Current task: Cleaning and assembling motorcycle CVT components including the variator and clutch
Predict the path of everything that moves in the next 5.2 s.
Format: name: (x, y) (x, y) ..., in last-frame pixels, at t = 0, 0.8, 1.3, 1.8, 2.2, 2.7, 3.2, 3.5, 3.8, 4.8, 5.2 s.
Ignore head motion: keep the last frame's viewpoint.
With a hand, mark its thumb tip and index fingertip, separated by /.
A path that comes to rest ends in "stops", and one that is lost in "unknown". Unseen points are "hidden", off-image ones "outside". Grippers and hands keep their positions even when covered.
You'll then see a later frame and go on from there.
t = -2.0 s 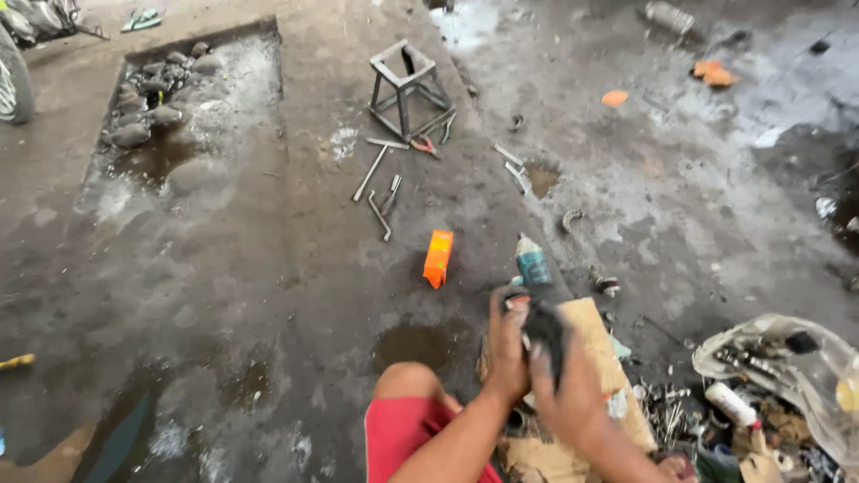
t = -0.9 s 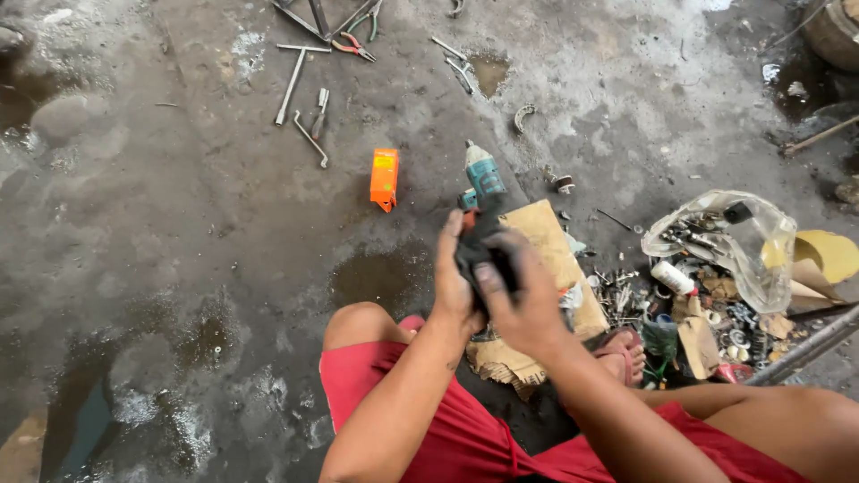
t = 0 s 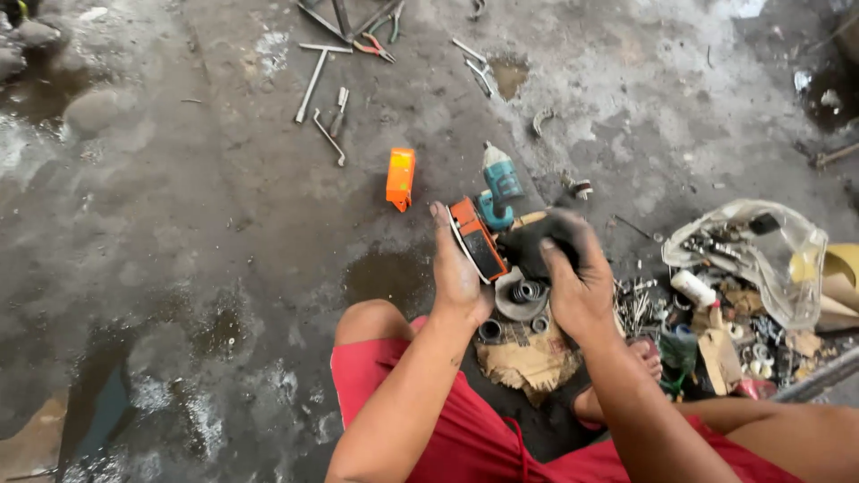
orange clutch shoe assembly: (476, 240) (481, 240) (484, 249) (500, 254) (495, 247) (484, 258) (501, 254) (502, 253) (496, 259) (477, 282) (508, 271)
black rag: (540, 247) (520, 242) (559, 224) (511, 271) (504, 269) (522, 257) (511, 272) (547, 239) (495, 254) (501, 280) (552, 271)
left hand: (438, 192)/(486, 210) (445, 192)/(491, 197) (446, 215)/(491, 210) (494, 237)/(501, 226) (477, 234)/(497, 230) (466, 233)/(478, 219) (489, 232)/(499, 227) (482, 232)/(487, 210) (469, 230)/(496, 231) (474, 224)/(515, 236) (475, 223)/(519, 233)
right hand: (549, 242)/(555, 210) (486, 268)/(502, 251) (579, 222)/(606, 184) (516, 287)/(527, 256) (504, 280)/(506, 257) (535, 254)/(522, 242) (505, 288)/(518, 255) (586, 217)/(592, 217) (484, 267)/(489, 228) (500, 307)/(493, 284) (562, 290)/(570, 262)

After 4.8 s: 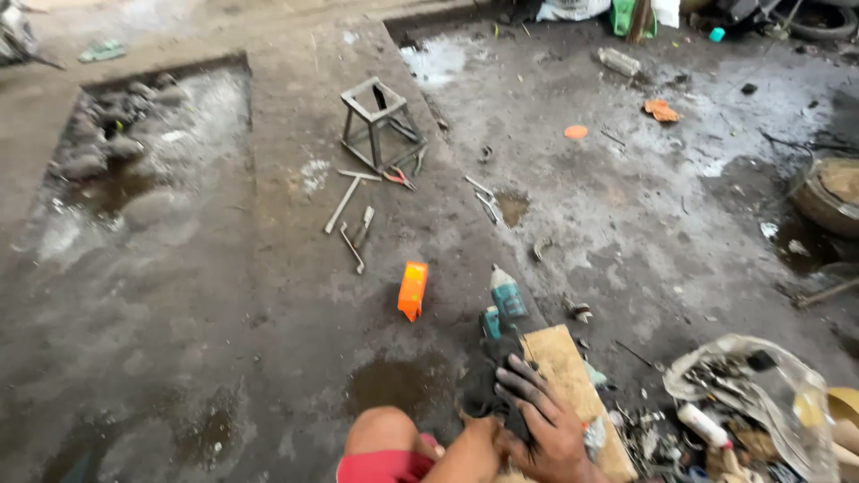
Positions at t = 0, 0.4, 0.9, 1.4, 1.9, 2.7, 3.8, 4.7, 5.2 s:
orange clutch shoe assembly: (486, 392) (516, 382) (531, 392) hidden hidden (516, 367) (323, 85) outside outside
black rag: (510, 389) (557, 386) (544, 397) (544, 375) (532, 387) (593, 340) (373, 68) outside outside
left hand: (484, 334)/(522, 349) (486, 334)/(525, 346) (523, 356)/(524, 350) (509, 352)/(523, 332) (512, 347)/(549, 373) (485, 325)/(496, 323) (285, 59)/(345, 55) outside outside
right hand: (510, 416)/(503, 393) (567, 406)/(573, 378) (571, 382)/(561, 379) (547, 372)/(542, 361) (530, 384)/(535, 371) (612, 307)/(600, 308) (359, 76)/(340, 85) outside outside

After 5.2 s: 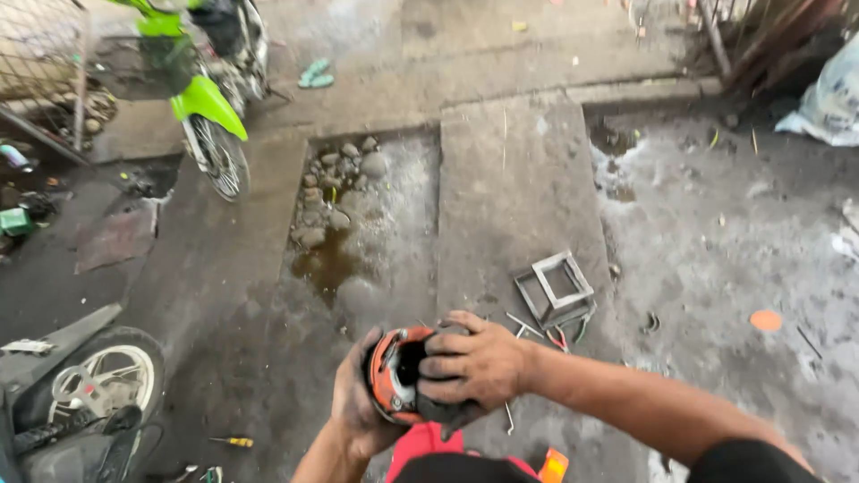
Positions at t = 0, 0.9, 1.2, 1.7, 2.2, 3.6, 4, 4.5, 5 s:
orange clutch shoe assembly: (405, 374) (469, 89) (478, 8) outside outside outside outside outside outside
black rag: (443, 382) (473, 68) (483, 14) outside outside outside outside outside outside
left hand: (379, 338)/(428, 336) (460, 85)/(466, 80) (466, 1)/(471, 4) outside outside outside outside outside outside
right hand: (438, 439)/(423, 392) (474, 68)/(480, 59) (476, 31)/outside outside outside outside outside outside outside

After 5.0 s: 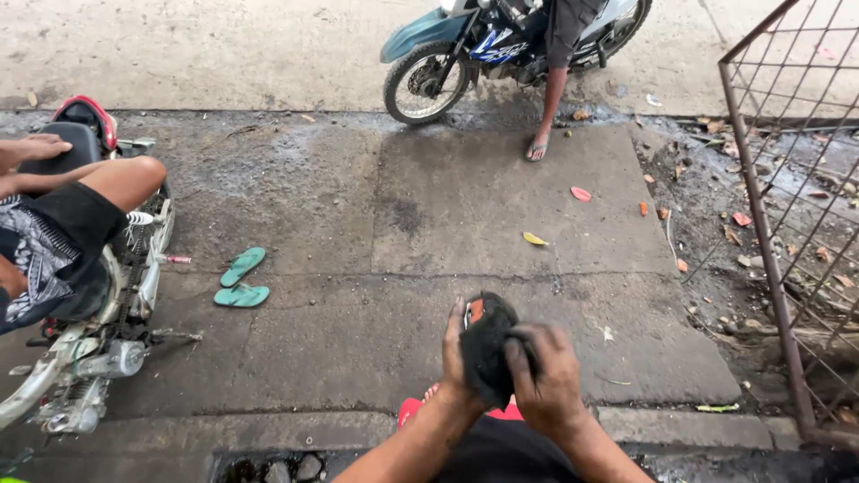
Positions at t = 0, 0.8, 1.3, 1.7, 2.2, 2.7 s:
orange clutch shoe assembly: (478, 335) (491, 335) (498, 334) (494, 340) (488, 361) (491, 358)
black rag: (491, 349) (493, 369) (506, 377) (514, 360) (519, 343) (529, 331)
left hand: (460, 300)/(503, 317) (466, 300)/(510, 306) (472, 320)/(506, 295) (466, 327)/(497, 297) (465, 317)/(499, 320) (492, 335)/(499, 318)
right hand: (506, 348)/(516, 321) (489, 391)/(501, 359) (488, 391)/(505, 368) (500, 390)/(503, 376) (533, 351)/(510, 345) (533, 322)/(533, 303)

